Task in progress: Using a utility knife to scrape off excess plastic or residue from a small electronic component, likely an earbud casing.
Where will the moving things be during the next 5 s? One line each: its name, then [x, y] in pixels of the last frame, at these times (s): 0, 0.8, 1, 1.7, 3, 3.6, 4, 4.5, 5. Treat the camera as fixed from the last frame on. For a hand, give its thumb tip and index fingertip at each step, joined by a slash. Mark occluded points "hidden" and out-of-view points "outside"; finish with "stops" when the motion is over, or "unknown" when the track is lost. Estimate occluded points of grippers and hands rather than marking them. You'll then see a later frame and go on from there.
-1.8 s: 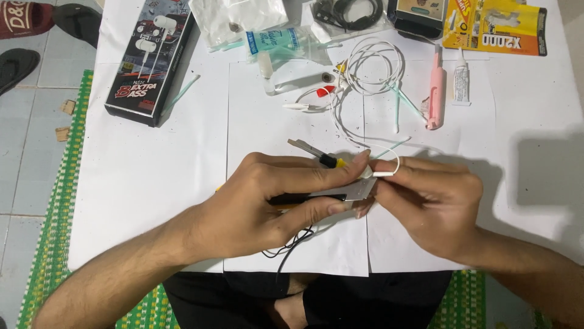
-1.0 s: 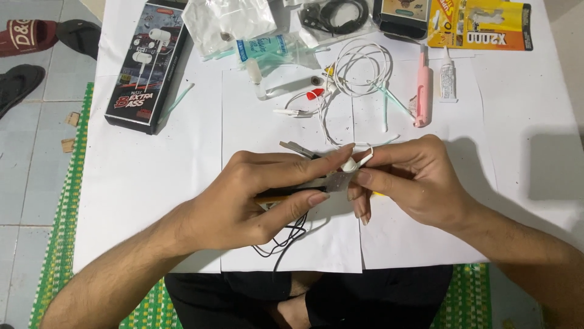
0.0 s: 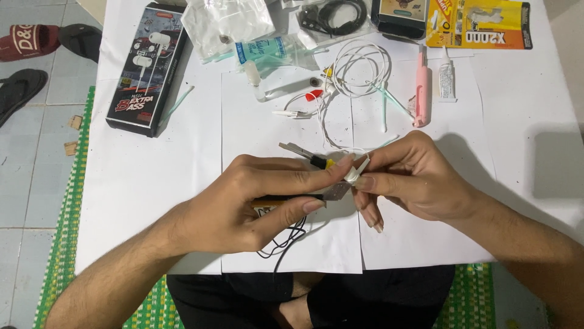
yellow and black utility knife: [283, 198] [277, 197] [277, 196] [278, 194] [279, 196] [284, 186] [286, 198] stops
white wired earbud: [352, 175] [349, 172] [347, 171] [348, 166] [347, 167] [347, 160] [349, 170] [350, 175] [352, 178]
left hand: [313, 212]/[346, 174] [315, 209]/[339, 179] [315, 208]/[337, 180] [320, 205]/[342, 173] [320, 206]/[341, 170] [311, 203]/[328, 130] [317, 212]/[341, 164] [316, 213]/[342, 171] [317, 215]/[343, 172]
right hand: [365, 185]/[360, 189] [361, 186]/[347, 179] [357, 186]/[344, 178] [358, 185]/[347, 163] [357, 185]/[355, 156] [362, 180]/[347, 165] [364, 184]/[358, 188] [366, 186]/[356, 186] [365, 188]/[351, 190]

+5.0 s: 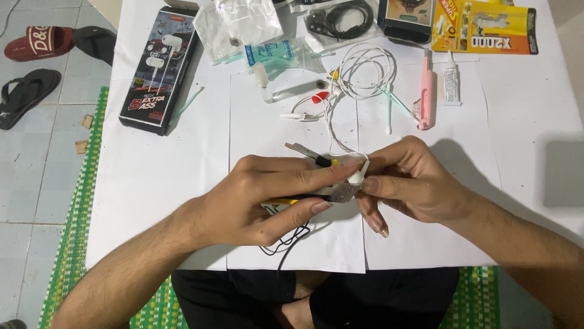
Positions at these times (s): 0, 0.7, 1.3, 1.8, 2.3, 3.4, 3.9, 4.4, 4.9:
yellow and black utility knife: [292, 198] [291, 201] [285, 207] [285, 204] [282, 203] [287, 186] [298, 186] [315, 189] [308, 192]
white wired earbud: [356, 177] [357, 181] [358, 190] [360, 187] [361, 181] [354, 179] [357, 179] [352, 176] [350, 182]
left hand: [321, 211]/[348, 170] [320, 216]/[346, 178] [319, 225]/[343, 197] [319, 222]/[344, 192] [318, 218]/[344, 186] [315, 202]/[331, 167] [333, 196]/[346, 178] [322, 185]/[342, 168] [322, 192]/[337, 184]
right hand: [369, 187]/[355, 188] [370, 190]/[358, 191] [369, 202]/[357, 198] [368, 202]/[357, 192] [371, 199]/[357, 176] [369, 185]/[353, 184] [370, 182]/[358, 186] [353, 186]/[354, 175] [354, 194]/[351, 184]

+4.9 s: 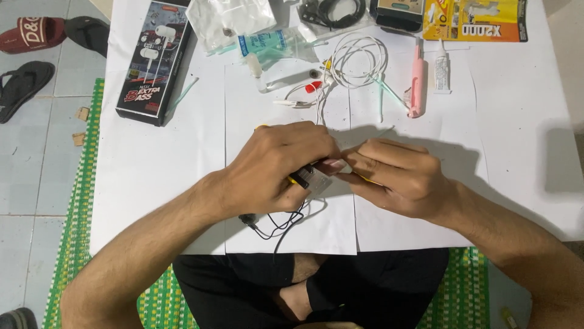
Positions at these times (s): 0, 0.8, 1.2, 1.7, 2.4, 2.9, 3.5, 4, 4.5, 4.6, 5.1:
yellow and black utility knife: [301, 175] [297, 168] [307, 163] [311, 172] [313, 173] [314, 177] [315, 174] [319, 177] stops
white wired earbud: [342, 166] [358, 143] [355, 146] [358, 154] [362, 158] [364, 165] stops
left hand: [315, 175]/[329, 167] [312, 180]/[316, 155] [312, 169]/[321, 152] [315, 176]/[318, 162] [321, 177]/[314, 163] [325, 183]/[317, 164] [323, 180]/[316, 161] [330, 181]/[317, 166] stops
right hand: [347, 178]/[344, 168] [361, 162]/[345, 153] [359, 166]/[344, 164] [355, 172]/[352, 157] [363, 176]/[352, 158] [370, 183]/[351, 171] [370, 173]/[356, 160] [368, 177]/[362, 165] [369, 180]/[364, 158] [374, 178]/[367, 157] [365, 172]/[371, 153]

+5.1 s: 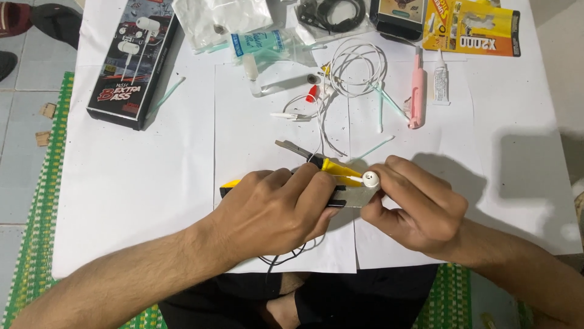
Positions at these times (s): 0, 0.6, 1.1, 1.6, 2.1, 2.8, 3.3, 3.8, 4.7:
yellow and black utility knife: [324, 196] [325, 196] [296, 160] [316, 188] [320, 192] [306, 185] [315, 193] [316, 195] [303, 195]
white wired earbud: [370, 179] [370, 180] [429, 169] [364, 165] [362, 172] [363, 157] [361, 168] stops
left hand: [337, 200]/[318, 185] [338, 202]/[321, 182] [299, 164]/[290, 149] [327, 195]/[341, 139] [326, 198]/[358, 153] [316, 194]/[338, 134] [324, 197]/[356, 150] [322, 199]/[357, 154] [325, 204]/[356, 171]
right hand: [367, 189]/[375, 170] [368, 198]/[375, 170] [420, 177]/[416, 165] [370, 184]/[355, 174] [368, 188]/[352, 178] [371, 167]/[346, 178] [369, 178]/[354, 193] [370, 180]/[355, 193] [364, 187]/[362, 186]

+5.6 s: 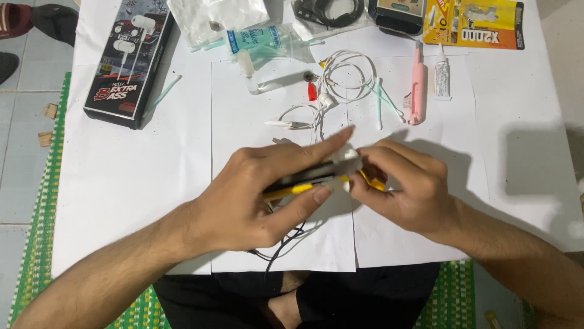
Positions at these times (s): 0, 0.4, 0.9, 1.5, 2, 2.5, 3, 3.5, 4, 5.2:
yellow and black utility knife: [297, 182] [291, 162] [348, 145] [423, 101] [436, 91] [410, 105] [392, 114] [395, 128] [387, 168] [384, 171]
white wired earbud: [352, 157] [346, 142] hidden hidden hidden [372, 129] [364, 138] [342, 133] [337, 114] [341, 119]
left hand: [324, 196]/[344, 137] [305, 166]/[307, 129] [392, 157]/[369, 119] [494, 108]/[449, 102] [363, 154]/[339, 141] [348, 121]/[349, 147] [353, 155]/[352, 158] [333, 151]/[338, 153] [333, 131]/[337, 130] [339, 137]/[337, 133]
right hand: [354, 175]/[355, 161] [350, 157]/[349, 143] [347, 158]/[356, 153] [395, 145]/[392, 114] [417, 91]/[409, 107] [389, 136]/[374, 111] [374, 155]/[370, 137] [386, 136]/[373, 138] [373, 172]/[365, 171] [365, 170]/[359, 176]

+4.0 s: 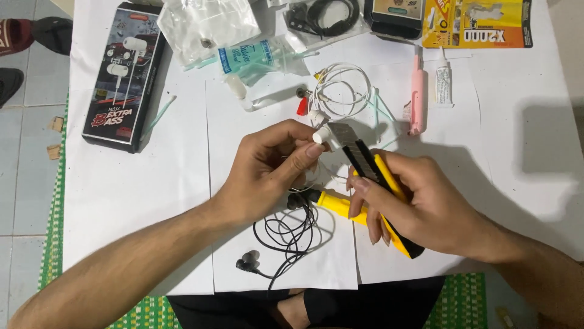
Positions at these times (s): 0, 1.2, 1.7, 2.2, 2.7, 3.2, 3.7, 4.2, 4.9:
yellow and black utility knife: [376, 187] [374, 191] [372, 192] [372, 193] [371, 193] [370, 194] [371, 194] [373, 196] [382, 177]
left hand: [317, 154]/[322, 151] [325, 159]/[324, 154] [325, 153]/[323, 151] [326, 156]/[325, 152] [322, 147]/[325, 143] [327, 153]/[324, 150] [320, 140]/[323, 142] [329, 150]/[327, 147] [311, 139]/[319, 148]
right hand: [362, 193]/[354, 190] [354, 190]/[349, 195] [352, 187]/[355, 198] [350, 186]/[353, 199] [348, 183]/[355, 198] [350, 184]/[356, 200] [348, 183]/[354, 197] [349, 183]/[355, 199] [356, 162]/[365, 192]

